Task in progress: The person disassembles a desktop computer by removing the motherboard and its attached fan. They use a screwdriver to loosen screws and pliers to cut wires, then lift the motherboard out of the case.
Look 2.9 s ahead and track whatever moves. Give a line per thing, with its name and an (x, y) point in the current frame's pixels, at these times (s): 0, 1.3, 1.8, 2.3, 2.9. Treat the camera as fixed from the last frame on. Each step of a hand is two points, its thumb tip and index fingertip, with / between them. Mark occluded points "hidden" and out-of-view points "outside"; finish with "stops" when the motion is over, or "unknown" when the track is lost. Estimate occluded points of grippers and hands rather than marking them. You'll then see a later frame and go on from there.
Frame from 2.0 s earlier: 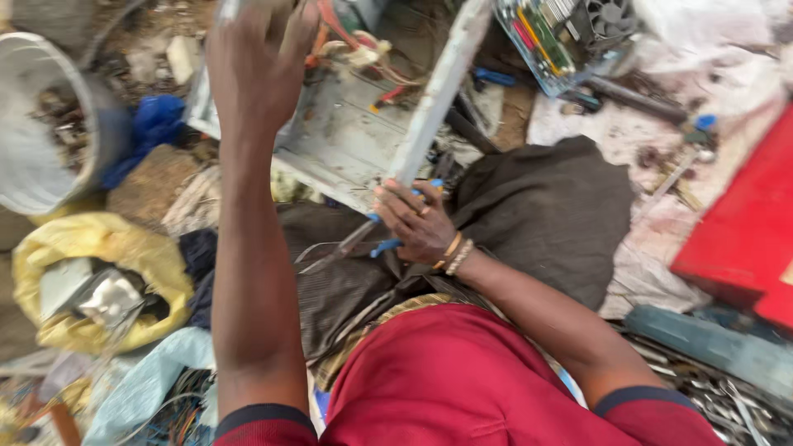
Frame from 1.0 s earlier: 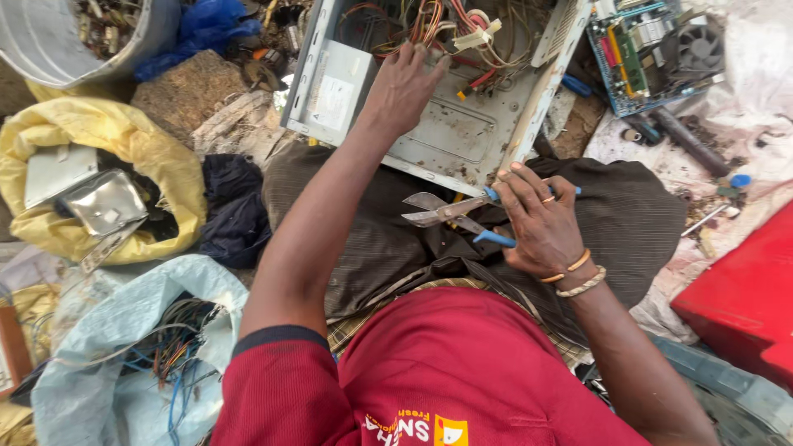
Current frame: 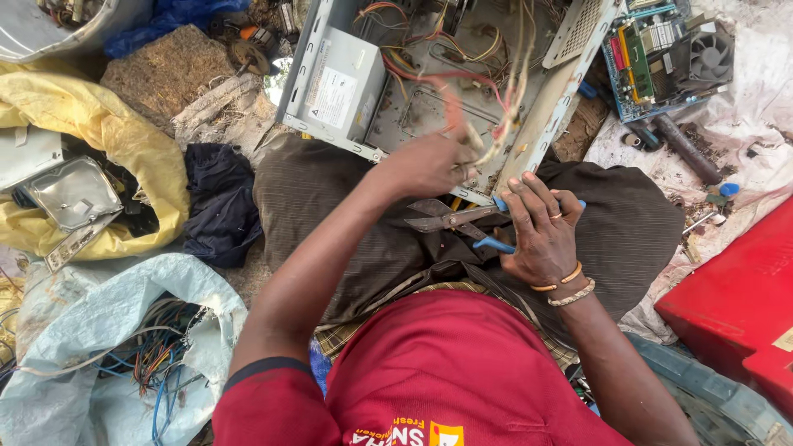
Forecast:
open grey computer case: (440, 81) (426, 94) (431, 76) (434, 84) (417, 114)
blue-handled snips: (466, 219) (647, 157) stops
yellow-handled pliers: (456, 204) (456, 204) (475, 212) (556, 187) (562, 195)
bundle of coloured power wires: (452, 87) (475, 79) (483, 80) (475, 88) (478, 113)
left hand: (472, 174)/(466, 165) (481, 166)/(463, 161) (474, 161)/(457, 162) (491, 159)/(457, 158) (500, 177)/(450, 156)
right hand: (499, 232)/(507, 193) (527, 210)/(516, 203) (451, 230)/(440, 209) (579, 189)/(589, 176) (604, 255)/(600, 253)

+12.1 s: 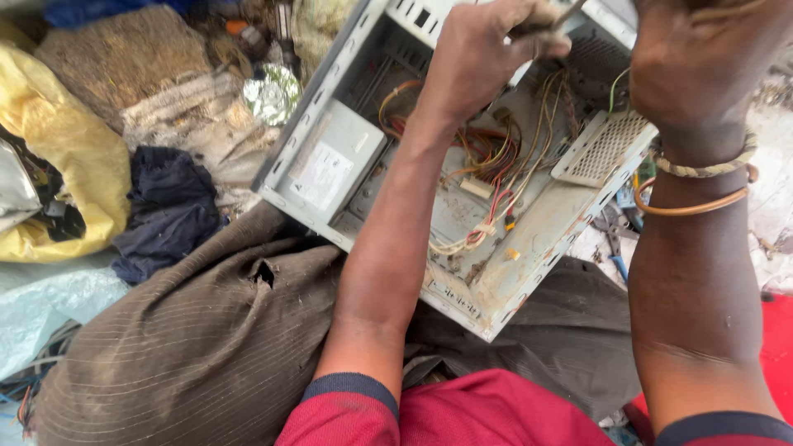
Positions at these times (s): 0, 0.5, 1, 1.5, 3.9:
long screwdriver: (572, 12) outside outside outside hidden
left hand: (563, 47)/(555, 26) (565, 51)/(563, 13) (521, 58)/(527, 38) outside outside

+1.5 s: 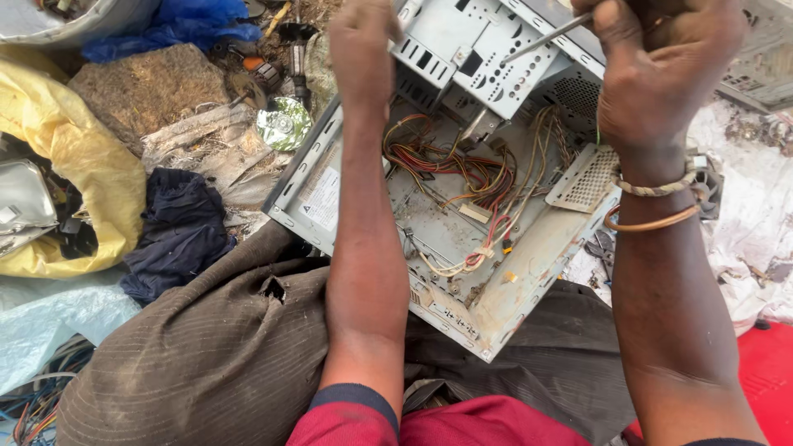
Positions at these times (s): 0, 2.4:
left hand: outside/(400, 28) (440, 18)/(429, 33)
right hand: (607, 5)/outside (668, 49)/(673, 53)

